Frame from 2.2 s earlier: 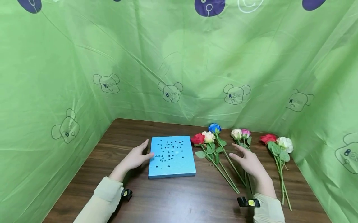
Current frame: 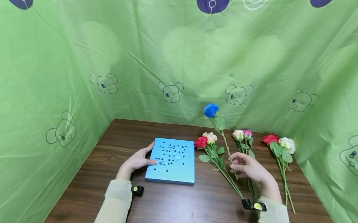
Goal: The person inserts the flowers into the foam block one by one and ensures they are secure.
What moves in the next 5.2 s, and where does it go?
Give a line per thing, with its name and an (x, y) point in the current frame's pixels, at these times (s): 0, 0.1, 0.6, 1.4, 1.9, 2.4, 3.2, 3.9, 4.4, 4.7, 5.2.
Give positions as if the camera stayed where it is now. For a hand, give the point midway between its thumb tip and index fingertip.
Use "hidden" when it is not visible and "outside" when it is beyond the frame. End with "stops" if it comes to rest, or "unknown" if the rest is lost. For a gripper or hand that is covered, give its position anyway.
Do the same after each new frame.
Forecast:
blue rose: (222, 133) (221, 129) (196, 120) (172, 105) (169, 107) (169, 109) (170, 109) (167, 109) (170, 108) (174, 108) (174, 108)
right hand: (230, 164) (227, 162) (193, 152) (165, 133) (164, 133) (164, 134) (163, 135) (162, 137) (163, 134) (164, 133) (166, 132)

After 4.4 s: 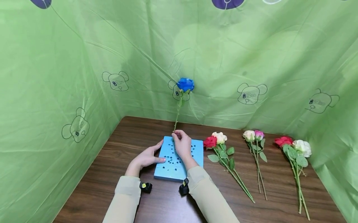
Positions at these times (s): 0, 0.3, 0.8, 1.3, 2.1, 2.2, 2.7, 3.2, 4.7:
right hand: (172, 133) (173, 131) (175, 131) (174, 131) (178, 134) (182, 136) (219, 152) (242, 166) (237, 176)

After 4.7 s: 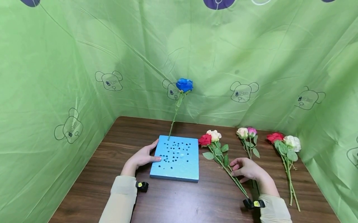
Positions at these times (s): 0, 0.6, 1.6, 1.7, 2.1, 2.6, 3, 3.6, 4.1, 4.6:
cream rose: (224, 158) (225, 158) (227, 154) (227, 153) (229, 152) (229, 147) (227, 143) (228, 136) (219, 131) (210, 130)
right hand: (231, 172) (232, 173) (234, 171) (235, 171) (236, 169) (236, 166) (234, 161) (232, 158) (221, 155) (207, 157)

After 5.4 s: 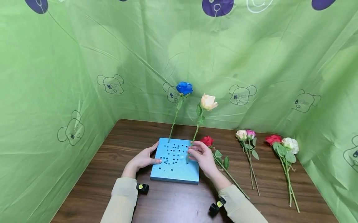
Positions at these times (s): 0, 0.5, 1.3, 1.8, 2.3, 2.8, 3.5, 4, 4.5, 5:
cream rose: (199, 125) (193, 117) (187, 117) (182, 117) stops
right hand: (190, 148) (181, 135) (177, 135) (175, 137) stops

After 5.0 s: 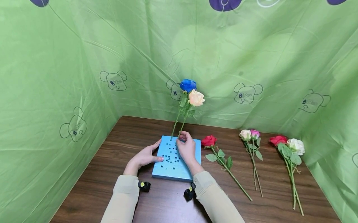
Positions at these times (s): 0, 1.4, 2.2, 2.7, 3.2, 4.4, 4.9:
right hand: (177, 137) (193, 141) (225, 152) (236, 171) (235, 180) stops

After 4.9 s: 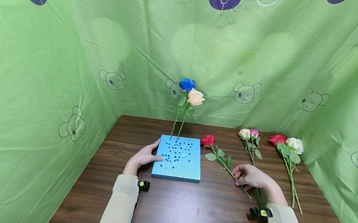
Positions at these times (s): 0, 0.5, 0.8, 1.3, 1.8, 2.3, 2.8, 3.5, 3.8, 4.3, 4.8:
red rose: (224, 163) (225, 162) (225, 160) (226, 150) (213, 132) (215, 123) (205, 117) (201, 117) (196, 117) stops
right hand: (235, 182) (236, 182) (236, 179) (233, 170) (213, 155) (200, 144) (192, 137) (189, 135) (187, 136) stops

